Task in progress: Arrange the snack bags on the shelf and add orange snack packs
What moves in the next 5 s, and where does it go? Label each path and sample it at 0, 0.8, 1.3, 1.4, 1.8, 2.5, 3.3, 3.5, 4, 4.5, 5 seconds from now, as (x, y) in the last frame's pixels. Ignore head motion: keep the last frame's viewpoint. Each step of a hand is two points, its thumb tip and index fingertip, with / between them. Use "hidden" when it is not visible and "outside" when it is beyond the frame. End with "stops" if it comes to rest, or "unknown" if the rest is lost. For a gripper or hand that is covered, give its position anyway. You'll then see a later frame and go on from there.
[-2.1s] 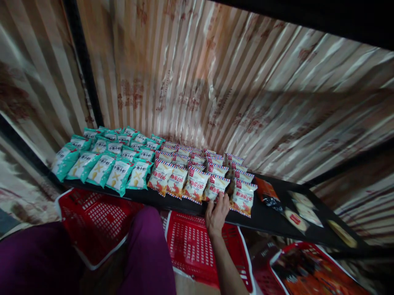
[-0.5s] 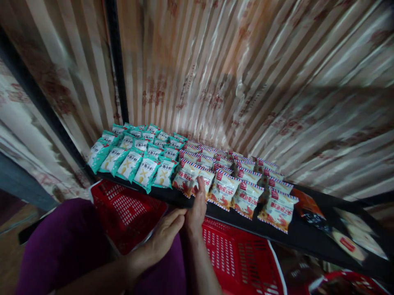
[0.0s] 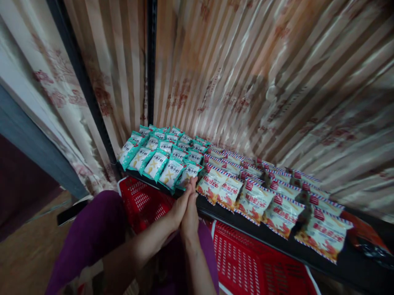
left hand: (204, 197)/(211, 187) (161, 188)/(166, 176) (160, 190)/(165, 176) (160, 191)/(166, 177) (160, 188)/(165, 176) (168, 168)/(168, 157) (168, 168)/(169, 157) (168, 170)/(169, 158) (168, 176)/(171, 162) (168, 177)/(173, 165) (170, 179)/(175, 168)
right hand: (197, 194)/(198, 178) (165, 187)/(165, 175) (171, 191)/(166, 178) (173, 192)/(168, 179) (177, 190)/(176, 177) (174, 176)/(178, 162) (171, 177)/(177, 161) (171, 176)/(178, 160) (172, 179)/(181, 164) (176, 181)/(183, 166) (178, 181)/(184, 167)

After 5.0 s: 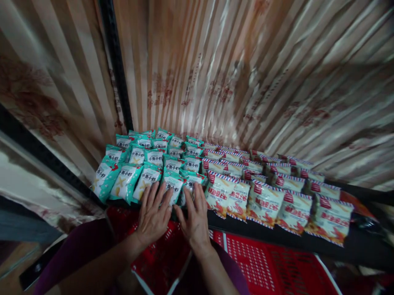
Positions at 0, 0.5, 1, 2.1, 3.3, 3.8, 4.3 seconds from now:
left hand: (169, 207)/(173, 191) (184, 220)/(195, 206) (210, 226)/(220, 210) (266, 252)/(277, 233) (304, 259)/(310, 237) (311, 259)/(317, 239) (318, 261)/(322, 238)
right hand: (179, 205)/(184, 188) (213, 212)/(224, 195) (228, 217)/(229, 198) (291, 239)/(288, 217) (321, 239)/(302, 214) (342, 249)/(312, 219) (334, 235)/(306, 213)

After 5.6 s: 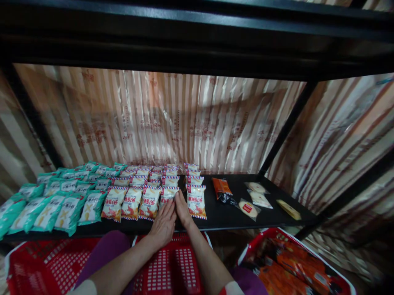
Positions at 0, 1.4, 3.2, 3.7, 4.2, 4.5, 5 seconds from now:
left hand: (170, 224)/(179, 208) (180, 215)/(180, 205) (184, 215)/(187, 203) (184, 217)/(188, 206) (186, 219)/(186, 210) (188, 224)/(191, 210) (197, 238)/(201, 223)
right hand: (177, 192)/(178, 189) (177, 179)/(178, 179) (179, 168)/(173, 173) unknown

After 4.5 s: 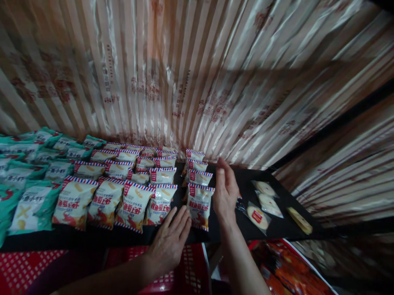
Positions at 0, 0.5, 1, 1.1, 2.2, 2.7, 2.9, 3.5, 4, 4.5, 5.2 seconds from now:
white and red striped snack bag: (199, 206) (199, 206) (198, 207) (197, 206) (185, 202) (186, 201) stops
white and red striped snack bag: (199, 179) (199, 179) (199, 179) (199, 179) (199, 179) (196, 180) (194, 179) (191, 177) (186, 176) stops
left hand: (186, 240)/(191, 221) (196, 261)/(203, 241) (193, 256)/(199, 237) (192, 255)/(198, 236) (191, 245)/(192, 223) (191, 244)/(195, 224) (191, 244)/(195, 224) (192, 245)/(196, 226) (190, 236)/(194, 217) stops
right hand: (220, 171)/(219, 160) (219, 203)/(218, 195) (202, 210)/(203, 210) (201, 211)/(202, 211) (206, 206)/(201, 201) (201, 198)/(200, 189) (200, 197)/(197, 189) (200, 192)/(198, 184) (202, 190)/(195, 181) (210, 186)/(205, 180) (205, 174)/(197, 169)

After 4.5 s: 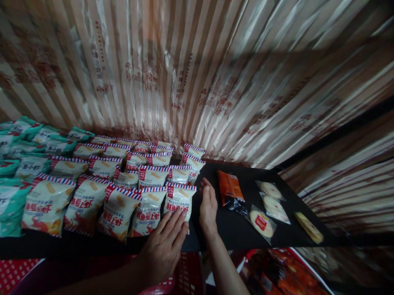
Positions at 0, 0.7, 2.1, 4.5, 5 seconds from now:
white and red striped snack bag: (193, 165) (188, 162) (184, 159) stops
right hand: (208, 187)/(203, 179) (203, 173)/(195, 166) (206, 157)/(192, 156) unknown

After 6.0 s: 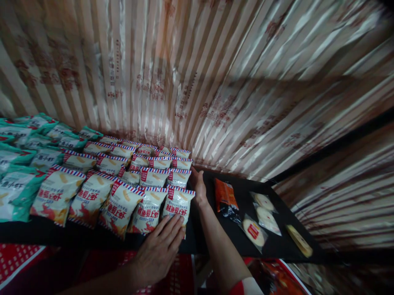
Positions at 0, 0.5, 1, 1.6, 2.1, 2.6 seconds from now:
orange and black snack pack: (227, 199) (227, 199) (227, 199) (226, 198) (222, 211) (222, 229)
left hand: (178, 248)/(186, 230) (178, 248)/(188, 232) (177, 248)/(186, 230) (192, 291)/(205, 270) (219, 290)/(226, 268) (219, 272)/(217, 264)
right hand: (202, 171)/(189, 167) (202, 180)/(189, 174) (208, 195)/(202, 186) (222, 209)/(227, 197) (218, 232)/(218, 213) (223, 262)/(220, 236)

